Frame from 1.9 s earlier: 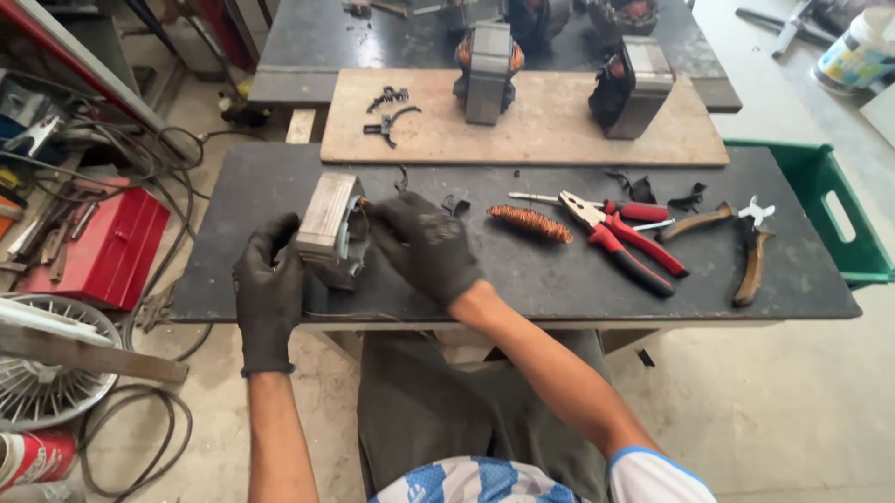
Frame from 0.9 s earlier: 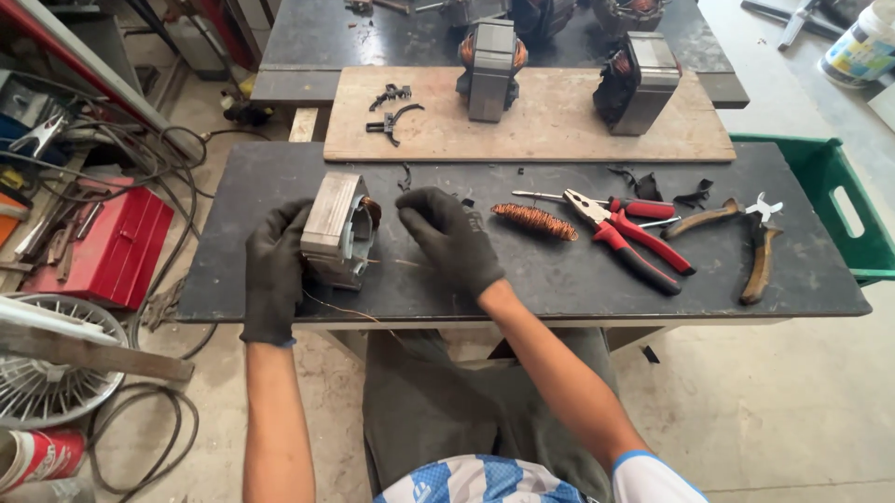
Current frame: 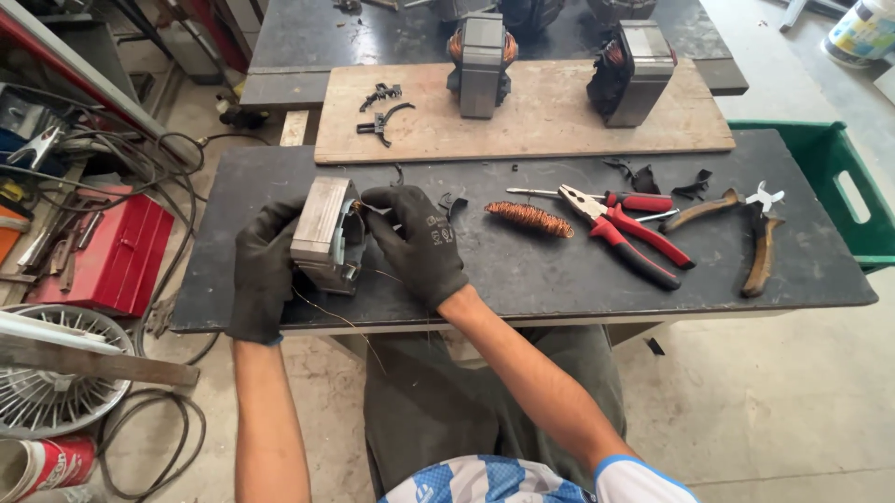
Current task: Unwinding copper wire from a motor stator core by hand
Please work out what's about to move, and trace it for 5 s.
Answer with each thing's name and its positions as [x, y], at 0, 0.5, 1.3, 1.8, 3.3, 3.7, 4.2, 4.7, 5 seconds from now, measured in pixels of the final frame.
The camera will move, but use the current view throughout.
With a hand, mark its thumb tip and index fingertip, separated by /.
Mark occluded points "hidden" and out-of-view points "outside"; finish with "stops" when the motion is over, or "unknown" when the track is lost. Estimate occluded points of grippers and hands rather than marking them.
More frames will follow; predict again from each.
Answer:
loose looped copper wire strand: [372, 208] [359, 212] [356, 255] [366, 269] [355, 210] stops
right hand: [368, 213]/[366, 197] [363, 221]/[367, 207] [363, 252]/[372, 241] [376, 234]/[371, 223] [352, 219]/[366, 207] [345, 223]/[366, 214] [359, 231]/[367, 217] [355, 227]/[366, 218] [354, 238]/[371, 219]

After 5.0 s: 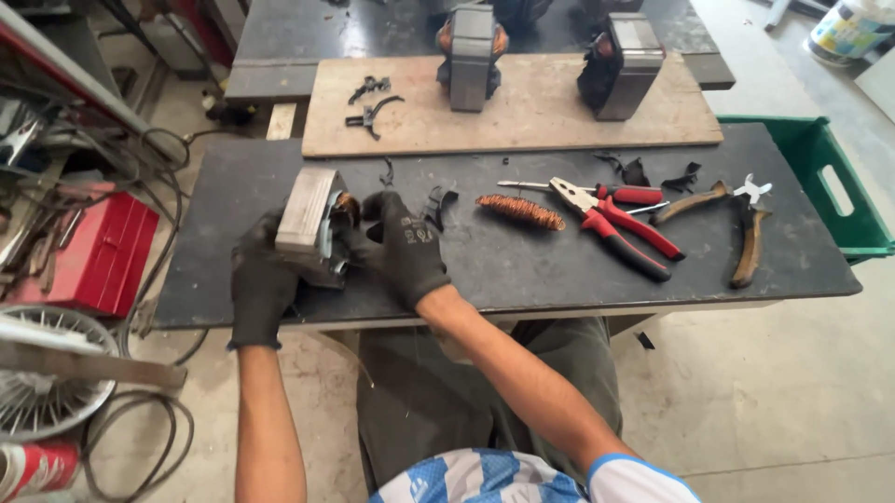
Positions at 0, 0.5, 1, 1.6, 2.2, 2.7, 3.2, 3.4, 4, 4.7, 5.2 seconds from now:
loose looped copper wire strand: [347, 205] [354, 259] [358, 262] [394, 239] [433, 357] [438, 367] [427, 366] [433, 376] [423, 365] [436, 364] [424, 372]
left hand: [293, 210]/[289, 193] [309, 237]/[305, 231] [299, 214]/[292, 203] [302, 216]/[299, 210] [311, 232]/[304, 229] [306, 236]/[303, 226] [307, 241]/[301, 231] [310, 240]/[302, 232] [287, 206]/[281, 201] [309, 212]/[301, 203] [292, 210]/[294, 203]
right hand: [347, 231]/[364, 212] [355, 232]/[362, 226] [356, 233]/[363, 230] [414, 244]/[420, 231] [358, 242]/[364, 227] [369, 240]/[370, 227] [361, 241]/[369, 223] [366, 238]/[372, 234] [352, 224]/[368, 212] [382, 230]/[382, 223] [362, 248]/[361, 234]

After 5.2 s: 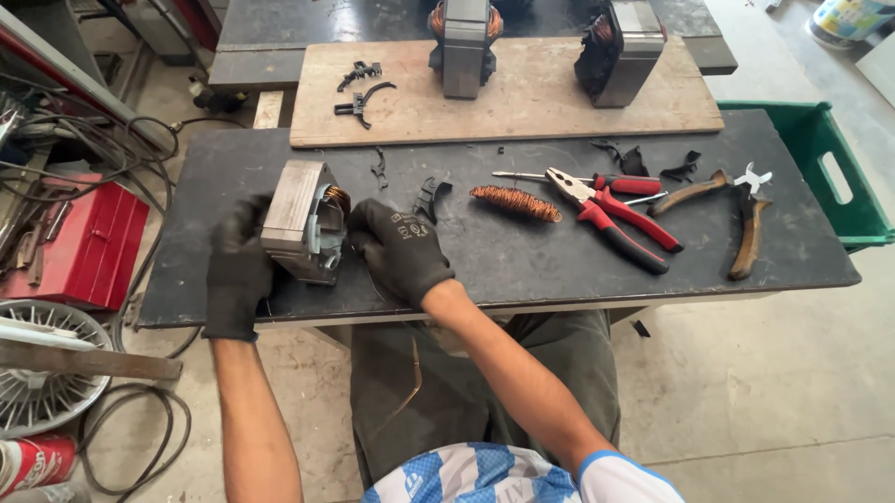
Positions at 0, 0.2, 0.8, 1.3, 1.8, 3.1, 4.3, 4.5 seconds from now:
loose looped copper wire strand: [415, 370] [416, 369] [404, 370] [404, 369] [393, 365] [405, 365] [412, 372] [415, 369]
left hand: [278, 204]/[280, 196] [287, 218]/[267, 187] [270, 204]/[285, 208] [279, 229]/[284, 217] [279, 230]/[296, 209] [271, 209]/[286, 192] [289, 202]/[291, 189] [291, 205]/[284, 183]
right hand: [351, 244]/[350, 229] [352, 247]/[344, 241] [348, 223]/[350, 214] [345, 241]/[350, 233] [341, 231]/[349, 230] [345, 220]/[343, 208] [342, 221]/[347, 184] [328, 247]/[340, 168]

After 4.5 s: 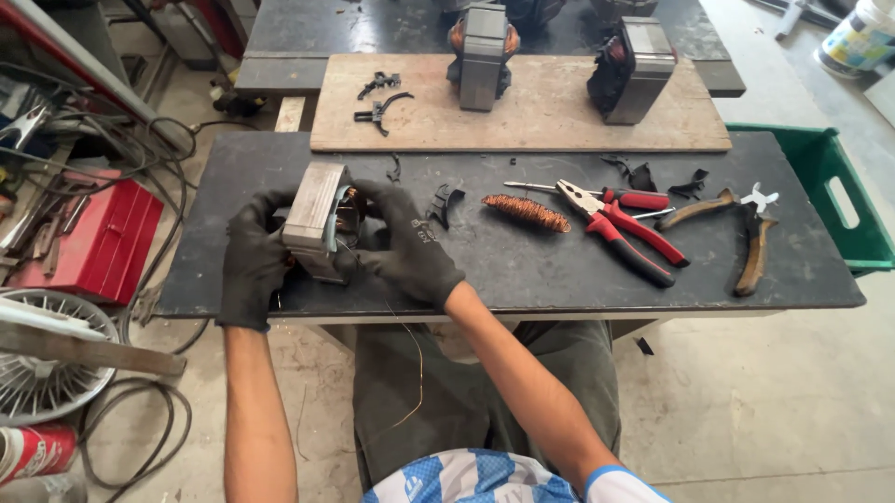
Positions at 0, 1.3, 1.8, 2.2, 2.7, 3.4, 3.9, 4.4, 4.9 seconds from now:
small ball of wound copper wire: [289, 261] [287, 297] hidden hidden hidden [424, 445] [489, 382] [521, 396] [525, 431]
loose looped copper wire strand: [421, 370] [414, 375] [347, 225] [385, 218] [423, 237] [416, 257] stops
left hand: [305, 209]/[299, 189] [297, 226]/[306, 226] [298, 233]/[293, 228] [266, 262]/[272, 251] [319, 262]/[284, 248] [418, 415]/[426, 369] [502, 399]/[488, 361] [495, 421]/[511, 438] [525, 442]/[516, 382]
right hand: [340, 250]/[354, 175] [353, 242]/[356, 230] [347, 245]/[348, 225] [400, 229]/[395, 218] [429, 237]/[422, 232] [441, 465]/[437, 422] [514, 389]/[505, 383] [546, 397]/[538, 415] [530, 419]/[545, 435]

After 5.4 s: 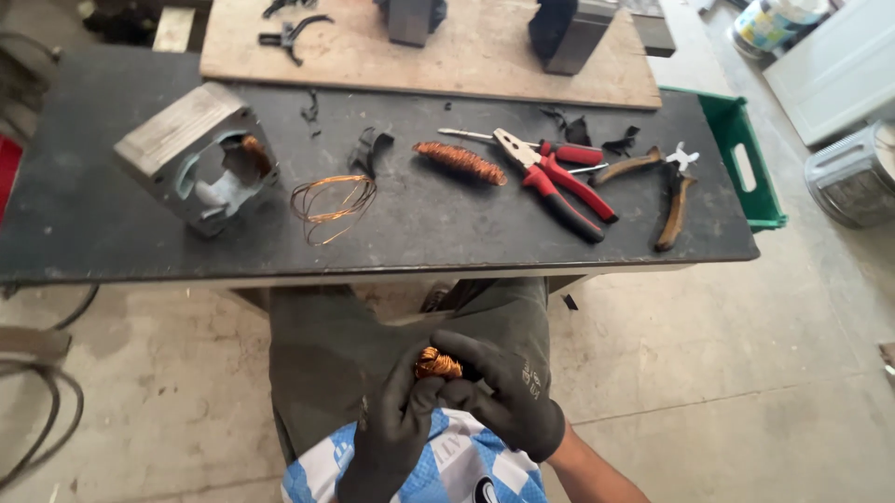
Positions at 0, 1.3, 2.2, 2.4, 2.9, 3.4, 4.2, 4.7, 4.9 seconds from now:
small ball of wound copper wire: [438, 366] [436, 370] [446, 383] [431, 371] [452, 361] [443, 376] [454, 370] [472, 381] [465, 410]
loose looped copper wire strand: [334, 203] [335, 185] [338, 185] [345, 199] [337, 211] [332, 204] [341, 228] [344, 223] [342, 201]
left hand: [433, 377]/[432, 342] [440, 381]/[429, 338] [454, 402]/[451, 355] [439, 381]/[434, 348] [433, 378]/[439, 346] [445, 393]/[449, 354] [450, 385]/[457, 362] [446, 390]/[449, 379] [450, 396]/[448, 384]
right hand: [450, 388]/[442, 336] [458, 383]/[438, 351] [461, 363]/[422, 378] [443, 388]/[454, 336] [468, 372]/[445, 339] [464, 377]/[438, 355] [458, 390]/[469, 347] [494, 380]/[485, 366] [485, 405]/[491, 405]

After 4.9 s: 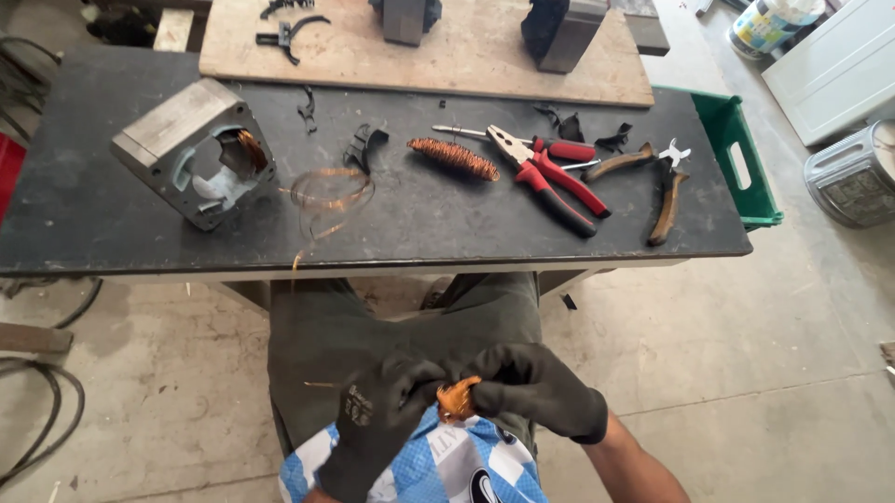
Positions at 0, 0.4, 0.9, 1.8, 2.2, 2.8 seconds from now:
small ball of wound copper wire: [456, 398] [445, 410] [443, 343] [462, 369] [463, 395] [451, 358]
loose looped copper wire strand: [331, 193] [333, 184] [320, 214] [270, 286] [323, 306] [340, 337]
left hand: [442, 386]/[441, 375] [428, 380]/[436, 364] [431, 373]/[439, 366] [450, 382]/[448, 379] [432, 407]/[434, 384] [459, 408]/[449, 394]
right hand: [474, 392]/[481, 393] [463, 399]/[472, 400] [459, 347]/[465, 354] [473, 359]/[486, 367] [470, 371]/[490, 380] [469, 349]/[481, 360]

